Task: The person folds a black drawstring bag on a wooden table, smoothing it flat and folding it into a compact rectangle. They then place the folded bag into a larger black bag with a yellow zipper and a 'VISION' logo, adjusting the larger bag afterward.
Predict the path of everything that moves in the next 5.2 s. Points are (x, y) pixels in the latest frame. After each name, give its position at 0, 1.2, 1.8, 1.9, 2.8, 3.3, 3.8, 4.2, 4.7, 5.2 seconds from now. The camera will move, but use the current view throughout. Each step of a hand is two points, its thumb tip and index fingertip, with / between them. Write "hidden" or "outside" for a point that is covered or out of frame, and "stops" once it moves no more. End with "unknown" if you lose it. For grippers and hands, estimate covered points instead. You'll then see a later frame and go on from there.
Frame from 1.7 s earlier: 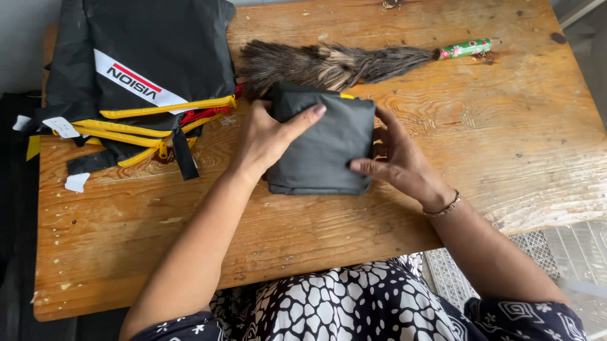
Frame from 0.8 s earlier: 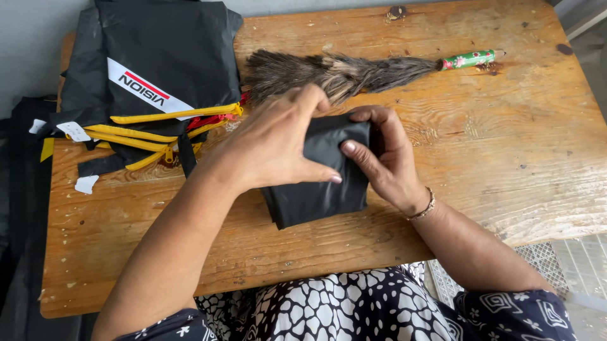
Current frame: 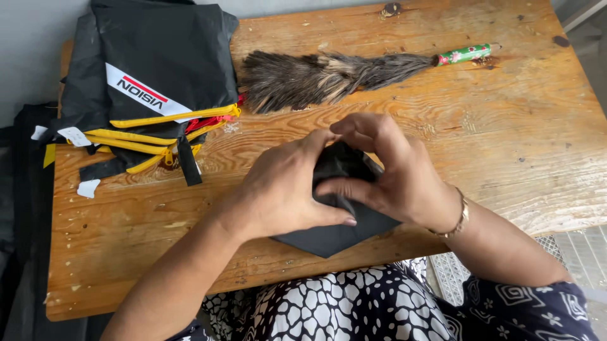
folded black fabric bag: (337, 201) (317, 189) (322, 206) (323, 208) (319, 170) (329, 168) (330, 169) (333, 169) (332, 165) (326, 162)
left hand: (353, 223)/(335, 145) (318, 224)/(287, 171) (317, 224)/(277, 212) (315, 212)/(281, 193) (301, 119)/(294, 124) (355, 170)/(330, 116) (333, 162)/(324, 121) (332, 165)/(326, 121) (332, 170)/(325, 123) (308, 140)/(264, 113)
right hand: (329, 193)/(343, 128) (342, 201)/(345, 169) (347, 207)/(367, 186) (349, 195)/(368, 177) (309, 188)/(319, 124) (319, 189)/(325, 124) (339, 171)/(331, 120) (340, 168)/(339, 116) (322, 195)/(328, 132) (330, 184)/(334, 128)

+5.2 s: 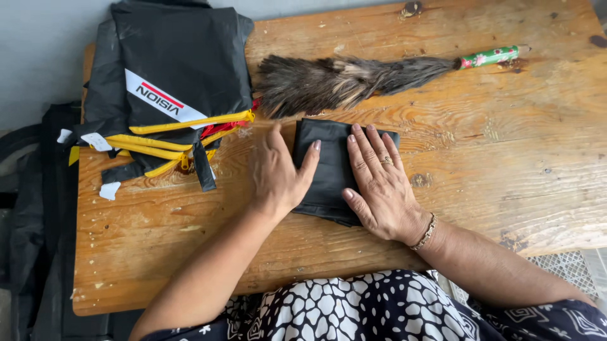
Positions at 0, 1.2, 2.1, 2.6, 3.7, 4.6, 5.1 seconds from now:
folded black fabric bag: (340, 170) (354, 142) (352, 167) (352, 160) (357, 154) (370, 166) (379, 203)
black VISION pouch with yellow zipper: (186, 66) (186, 66) (186, 66) (186, 66) (183, 66) (248, 73) (310, 96)
left hand: (322, 148)/(277, 120) (334, 183)/(311, 97) (315, 124)/(294, 108) (325, 154)/(299, 181) (192, 129)/(198, 119) (270, 121)/(267, 125) (342, 146)/(342, 139)
right hand: (343, 194)/(348, 138) (364, 169)/(367, 126) (376, 124)/(384, 117) (380, 125)/(389, 125) (370, 139)/(385, 116) (387, 159)/(388, 118) (394, 201)/(372, 145)

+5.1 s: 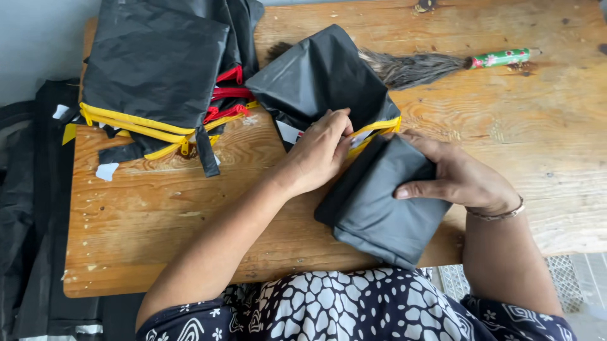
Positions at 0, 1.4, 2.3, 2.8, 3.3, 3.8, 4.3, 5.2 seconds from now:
folded black fabric bag: (384, 199) (379, 211) (369, 181) (364, 186) (361, 187) (361, 185) (362, 180) (396, 169)
black VISION pouch with yellow zipper: (321, 87) (318, 106) (356, 72) (340, 78) (335, 85) (352, 79) (357, 78) (342, 87)
left hand: (350, 140)/(349, 132) (344, 160)/(348, 158) (307, 155)/(302, 131) (301, 151)/(298, 148) (306, 159)/(304, 150) (321, 149)/(314, 145) (330, 155)/(324, 154) (348, 162)/(338, 163)
right hand: (400, 198)/(381, 140) (368, 182)/(369, 144) (377, 148)/(393, 131) (373, 151)/(391, 134) (373, 150)/(391, 139) (369, 159)/(376, 148) (327, 219)/(375, 146) (365, 202)/(380, 148)

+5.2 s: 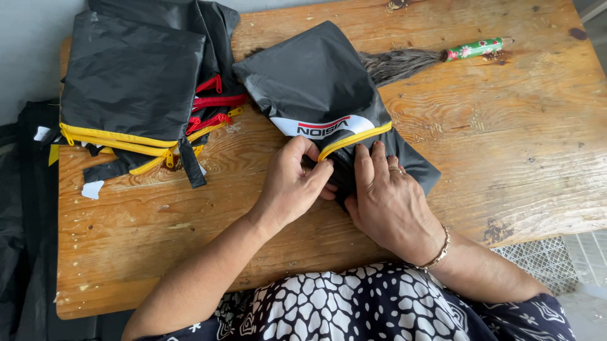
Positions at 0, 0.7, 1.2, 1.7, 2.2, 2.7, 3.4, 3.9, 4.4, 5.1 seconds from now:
folded black fabric bag: (379, 166) (365, 170) (376, 165) (377, 164) (379, 162) (385, 164) (369, 176) (340, 180) (323, 179) (342, 183)
black VISION pouch with yellow zipper: (313, 90) (310, 87) (297, 102) (295, 106) (293, 106) (292, 114) (289, 109) (362, 67) (380, 78) (399, 70)
left hand: (330, 162)/(321, 164) (307, 164)/(300, 157) (311, 185)/(305, 182) (315, 188)/(305, 188) (312, 190)/(303, 188) (326, 204)/(319, 199) (316, 174)/(281, 205) (336, 168)/(298, 133) (326, 172)/(296, 136) (331, 172)/(317, 140)
right hand: (352, 201)/(362, 146) (367, 188)/(365, 145) (360, 193)/(356, 149) (353, 188)/(343, 159) (360, 189)/(334, 165) (351, 195)/(334, 171) (360, 131)/(384, 100) (375, 163)/(418, 104) (380, 162)/(386, 124) (373, 164)/(379, 135)

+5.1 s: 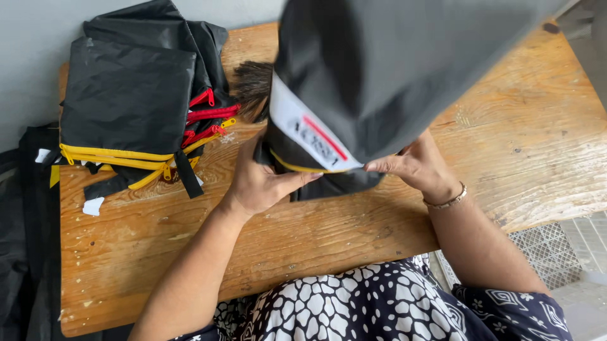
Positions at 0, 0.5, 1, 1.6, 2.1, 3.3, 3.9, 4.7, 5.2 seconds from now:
folded black fabric bag: (334, 183) (327, 179) (328, 179) (328, 175) (329, 168) (339, 182) (329, 177) stops
black VISION pouch with yellow zipper: (379, 71) (357, 66) (348, 68) (321, 75) (349, 68) (327, 78) (306, 74) (307, 81) (325, 75)
left hand: (321, 173)/(305, 143) (314, 155)/(297, 127) (314, 150)/(281, 105) (282, 139)/(257, 151) (299, 164)/(270, 136) (316, 183)/(291, 128) (313, 165)/(287, 123) (304, 165)/(289, 128) (315, 173)/(306, 139)
right hand: (363, 163)/(366, 134) (353, 138)/(348, 136) (351, 143)/(341, 138) (346, 135)/(341, 140) (357, 134)/(357, 127) (349, 160)/(354, 141) (358, 162)/(357, 137) (355, 152)/(358, 140) (348, 161)/(346, 135)

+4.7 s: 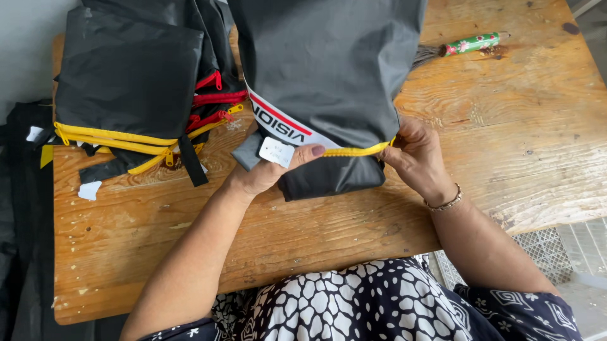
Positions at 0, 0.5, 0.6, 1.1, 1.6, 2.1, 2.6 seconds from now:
black VISION pouch with yellow zipper: (324, 71) (346, 65) (355, 65) (357, 82) (344, 100) (373, 83) (324, 84)
left hand: (318, 159)/(305, 119) (330, 168)/(323, 132) (326, 167)/(319, 132) (320, 172)/(318, 130) (318, 184)/(310, 133) (330, 171)/(307, 125) (332, 143)/(312, 132)
right hand: (369, 148)/(372, 135) (363, 156)/(361, 130) (367, 161)/(368, 129) (359, 163)/(359, 141) (353, 175)/(352, 148) (360, 178)/(365, 126) (358, 158)/(369, 133)

